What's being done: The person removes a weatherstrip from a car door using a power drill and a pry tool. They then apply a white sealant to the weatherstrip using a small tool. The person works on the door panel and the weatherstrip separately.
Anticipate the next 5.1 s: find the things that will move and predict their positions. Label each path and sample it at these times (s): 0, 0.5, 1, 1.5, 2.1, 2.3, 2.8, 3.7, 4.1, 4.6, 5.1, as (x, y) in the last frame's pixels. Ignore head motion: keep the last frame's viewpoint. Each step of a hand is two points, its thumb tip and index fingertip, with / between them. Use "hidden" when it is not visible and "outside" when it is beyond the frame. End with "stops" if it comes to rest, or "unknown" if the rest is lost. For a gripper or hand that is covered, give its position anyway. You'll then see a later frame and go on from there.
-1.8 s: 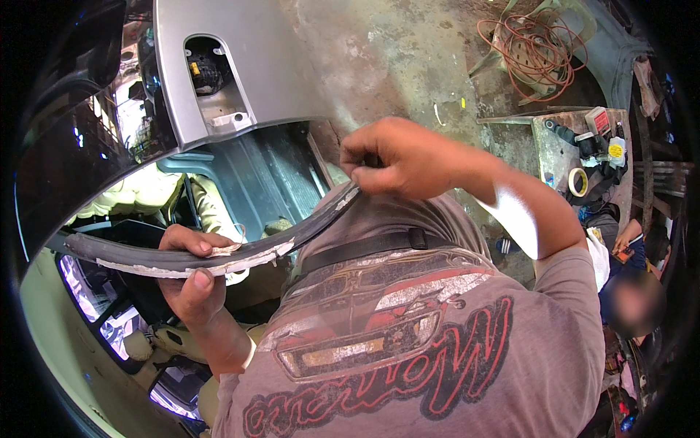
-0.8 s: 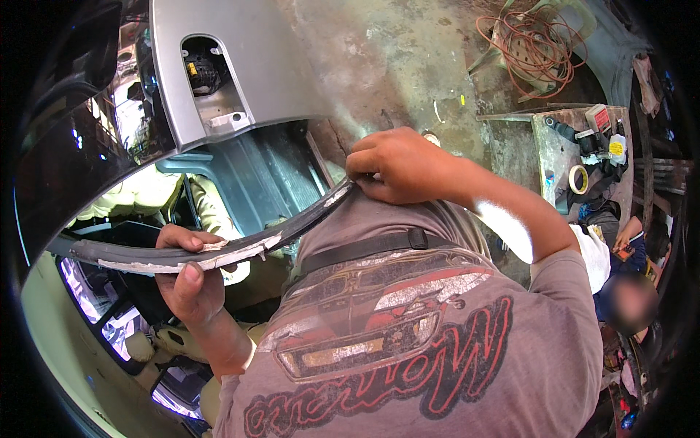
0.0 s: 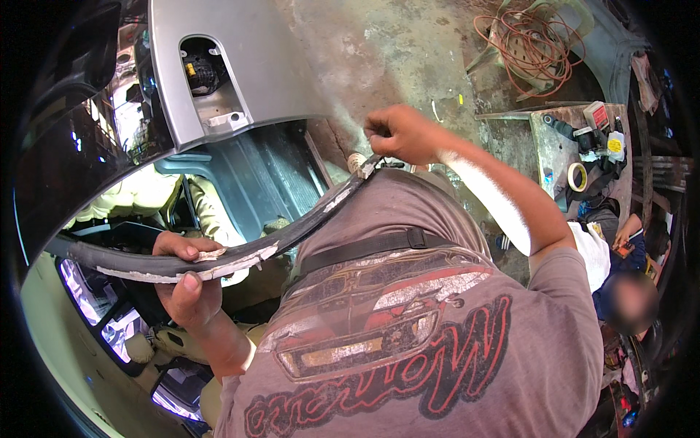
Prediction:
black rubber weatherstrip with white residue: (243, 256) (243, 256) (242, 257) (241, 243) (243, 256) (243, 262) (244, 261) (227, 258) (227, 265) (221, 267) (215, 260)
left hand: (189, 279)/(182, 246) (189, 282)/(183, 247) (180, 283)/(177, 250) (169, 264)/(171, 235) (172, 278)/(173, 247) (177, 284)/(174, 252) (173, 287)/(171, 255) (201, 274)/(199, 242) (208, 278)/(210, 247) (220, 274)/(219, 245) (212, 263)/(215, 239)
right hand: (373, 145)/(375, 140) (364, 174)/(365, 171) (391, 126)/(391, 124) (374, 177)/(368, 163) (367, 175)/(362, 168) (364, 168)/(361, 162) (387, 140)/(377, 135) (313, 245)/(298, 230) (307, 246)/(301, 235) (296, 204)/(275, 203) (299, 239)/(286, 232)

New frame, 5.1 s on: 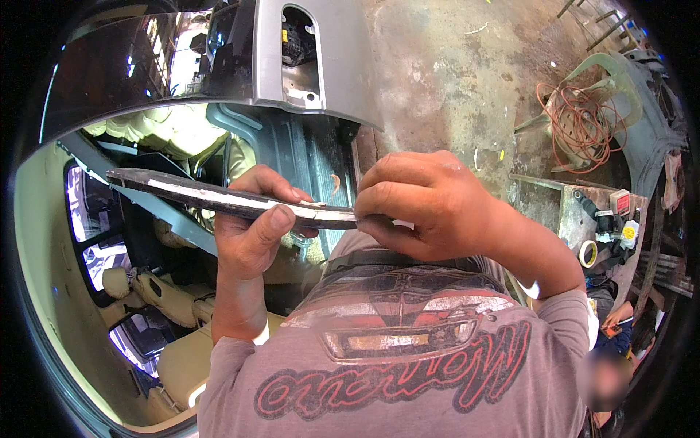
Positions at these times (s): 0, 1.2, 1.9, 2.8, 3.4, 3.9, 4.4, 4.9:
black rubber weatherstrip with white residue: (284, 212) (269, 202) (272, 195) (268, 195) (258, 190) (246, 171) (248, 165) (249, 164)
left hand: (284, 214)/(289, 194) (294, 206)/(303, 189) (306, 196)/(312, 184) (293, 191)/(315, 185) (324, 211)/(327, 194) (322, 198)/(330, 193) (321, 188)/(330, 190) (305, 179)/(331, 182)
right hand: (374, 222)/(371, 211) (395, 119)/(397, 115) (354, 202)/(354, 191) (361, 211)/(355, 194) (358, 208)/(351, 198) (354, 191)/(343, 181) (359, 196)/(353, 189) (372, 154)/(354, 143)

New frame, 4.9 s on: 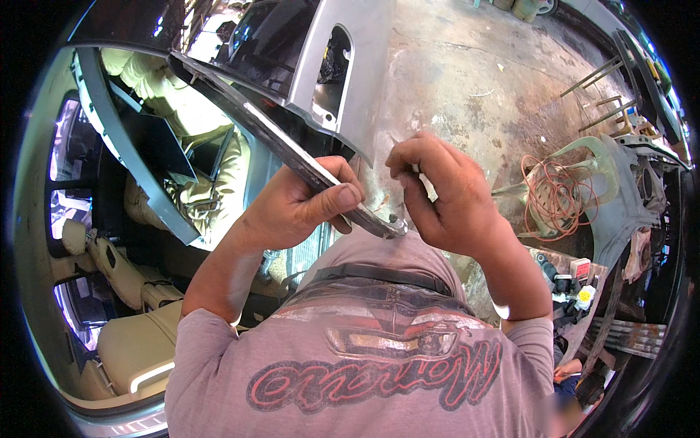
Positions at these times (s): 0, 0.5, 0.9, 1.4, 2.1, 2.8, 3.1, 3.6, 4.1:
black rubber weatherstrip with white residue: (295, 159) (302, 150) (303, 146) (305, 145) (303, 153) (302, 158) (304, 160) (300, 166) (299, 170)
left hand: (353, 188)/(357, 198) (338, 154)/(360, 191) (347, 157)/(366, 190) (361, 153)/(367, 191) (348, 159)/(370, 194) (346, 165)/(367, 198) (356, 174)/(371, 202) (353, 183)/(370, 205) (353, 189)/(367, 210)
right hand: (403, 184)/(396, 171) (376, 208)/(376, 196) (383, 197)/(383, 187) (384, 196)/(382, 189) (389, 191)/(386, 189) (390, 206)/(384, 197) (386, 209)/(382, 198) (397, 183)/(398, 172) (387, 215)/(383, 210)

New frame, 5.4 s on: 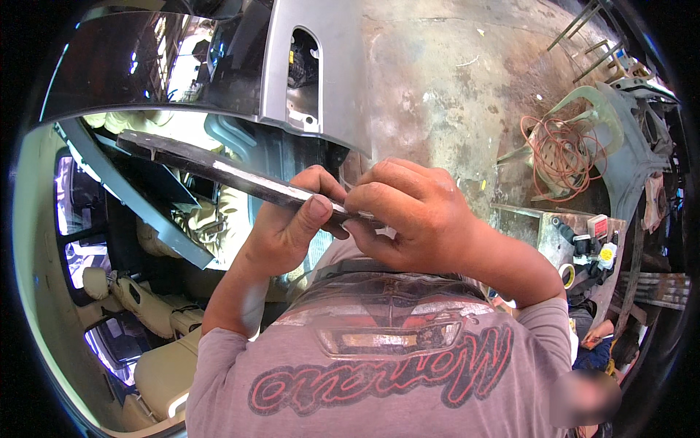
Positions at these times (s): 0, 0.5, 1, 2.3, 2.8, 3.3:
black rubber weatherstrip with white residue: (273, 191) (276, 179) (278, 175) (280, 173) (320, 221) (359, 229)
left hand: (322, 201)/(341, 203) (336, 190)/(348, 201) (336, 185)/(348, 201) (314, 186)/(321, 164) (312, 227)/(321, 187) (344, 243)/(350, 225)
right hand: (362, 219)/(361, 207) (368, 202)/(367, 198) (372, 203)/(364, 197) (364, 211)/(361, 204) (373, 234)/(375, 223) (379, 242)/(384, 231)

